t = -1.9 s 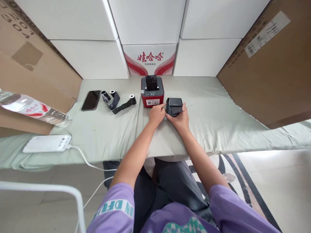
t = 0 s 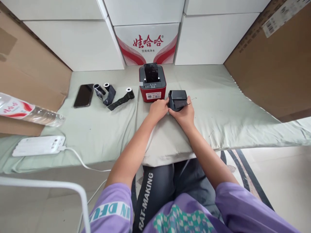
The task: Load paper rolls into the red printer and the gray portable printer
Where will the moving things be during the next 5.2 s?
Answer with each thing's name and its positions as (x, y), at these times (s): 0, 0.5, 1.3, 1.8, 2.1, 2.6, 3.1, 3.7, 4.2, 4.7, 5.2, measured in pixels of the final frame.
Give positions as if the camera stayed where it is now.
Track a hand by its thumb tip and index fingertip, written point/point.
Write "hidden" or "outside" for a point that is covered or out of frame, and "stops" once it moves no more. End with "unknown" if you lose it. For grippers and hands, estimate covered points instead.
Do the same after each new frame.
left hand: (165, 106)/(169, 99) (165, 104)/(168, 96) (165, 104)/(168, 100) (164, 105)/(167, 104) (165, 105)/(168, 105) (165, 104)/(167, 107) (165, 104)/(167, 107) stops
right hand: (168, 109)/(186, 94) (168, 109)/(187, 94) (167, 108)/(191, 92) (167, 109)/(185, 92) (168, 109)/(182, 95) (189, 103)/(186, 87) (186, 101)/(179, 87) (182, 90)/(184, 93) (180, 96)/(176, 93) (176, 99)/(176, 96) (176, 99)/(176, 96)

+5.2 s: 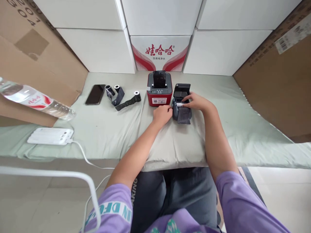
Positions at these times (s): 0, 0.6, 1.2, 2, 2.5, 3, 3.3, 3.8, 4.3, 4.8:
paper roll with black strip: (181, 105) (181, 104) (186, 96) (182, 87) (142, 91) (132, 94) (131, 105) (129, 107) stops
left hand: (169, 109)/(172, 111) (169, 109)/(171, 110) (169, 109)/(172, 111) (170, 109)/(172, 110) (171, 104)/(172, 106) (171, 106)/(175, 107) stops
right hand: (181, 107)/(181, 103) (182, 106)/(180, 103) (186, 99)/(185, 97) (184, 89)/(180, 83) (141, 95)/(142, 86) (133, 98)/(130, 96) (133, 108)/(130, 106) (131, 109)/(128, 108) (129, 105)/(126, 104) (130, 89)/(127, 86)

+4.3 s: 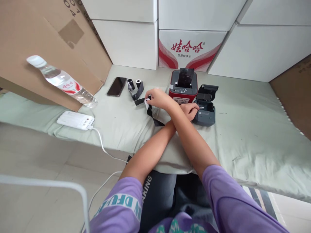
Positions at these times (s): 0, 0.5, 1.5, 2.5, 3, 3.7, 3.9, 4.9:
paper roll with black strip: (157, 93) (157, 93) (156, 75) (192, 57) (209, 98) (207, 102) (206, 103) (205, 98)
left hand: (195, 109)/(199, 111) (194, 108)/(198, 110) (192, 108)/(195, 110) (185, 96)/(182, 94) (206, 110)/(197, 106) (210, 113)/(190, 98) (213, 113)/(192, 94) (206, 108)/(186, 91)
right hand: (149, 101)/(145, 100) (153, 85)/(150, 82) (155, 63)/(154, 76) (198, 43)/(191, 41) (219, 94)/(208, 90) (216, 92)/(205, 90) (214, 93)/(202, 92) (202, 102)/(203, 93)

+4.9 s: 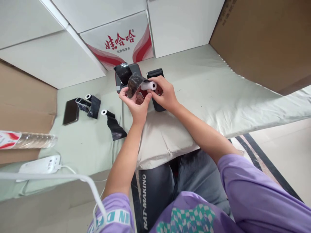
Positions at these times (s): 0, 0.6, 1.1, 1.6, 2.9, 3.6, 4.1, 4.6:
paper roll with black strip: (149, 85) (151, 88) (150, 91) (149, 91) (153, 91) (155, 93) stops
left hand: (151, 95)/(129, 86) (148, 95)/(144, 88) (154, 98)/(146, 85) (153, 97)/(145, 85) (158, 98)/(148, 88) (159, 99)/(153, 91) (157, 96)/(152, 90) (155, 97)/(153, 95)
right hand: (148, 91)/(146, 81) (153, 83)/(146, 76) (153, 93)/(142, 80) (153, 99)/(146, 86) (157, 99)/(149, 87) (156, 99)/(153, 91) stops

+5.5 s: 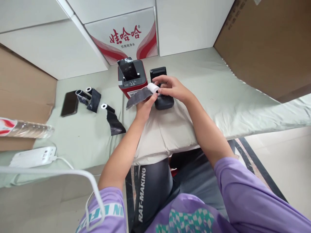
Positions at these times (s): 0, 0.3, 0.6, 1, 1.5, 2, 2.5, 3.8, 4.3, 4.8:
gray portable printer: (163, 96) (163, 96) (163, 96) (163, 96) (163, 96) (161, 94) (163, 97) (171, 68) (169, 71) (171, 73)
paper roll with black strip: (154, 89) (155, 90) (158, 81) (162, 85) (161, 88) (161, 91) hidden hidden hidden hidden
left hand: (156, 91)/(152, 87) (161, 95)/(149, 85) (156, 92)/(152, 83) (154, 95)/(158, 88) (154, 98)/(158, 88) (154, 93)/(154, 86) (157, 91)/(154, 85) (136, 91)/(138, 90) (122, 87)/(120, 82) (122, 86)/(126, 79)
right hand: (156, 91)/(152, 84) (156, 93)/(154, 91) (157, 84)/(159, 79) (161, 87)/(164, 83) (163, 90)/(162, 87) (169, 69)/(165, 75) (164, 90)/(161, 83) (165, 81)/(182, 61) (162, 76)/(178, 56) (135, 96)/(143, 72)

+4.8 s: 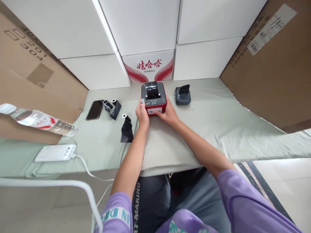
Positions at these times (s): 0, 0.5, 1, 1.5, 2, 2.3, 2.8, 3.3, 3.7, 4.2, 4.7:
red printer: (154, 98) (163, 109) stops
paper roll with black strip: hidden hidden hidden (163, 104) (163, 104) (163, 106) (165, 105) (120, 85) (125, 105) (128, 105) (128, 105)
paper roll with black strip: (116, 105) (116, 105) (116, 105) (116, 105) (116, 105) (116, 105) (116, 105) (116, 105) (115, 104) (115, 104) (112, 79)
left hand: (142, 102)/(145, 97) (152, 114)/(153, 108) (151, 112)/(149, 107) (151, 111)/(149, 107) (158, 107)/(159, 110) (160, 107)/(162, 109) (156, 110)/(161, 110) (124, 83)/(119, 81) (128, 105)/(125, 102) (119, 106)/(118, 102) (107, 75)/(109, 79)
right hand: (152, 112)/(161, 93) (161, 125)/(171, 105) (170, 118)/(173, 106) (171, 117)/(174, 106) (178, 109)/(175, 105) (177, 109)/(174, 105) stops

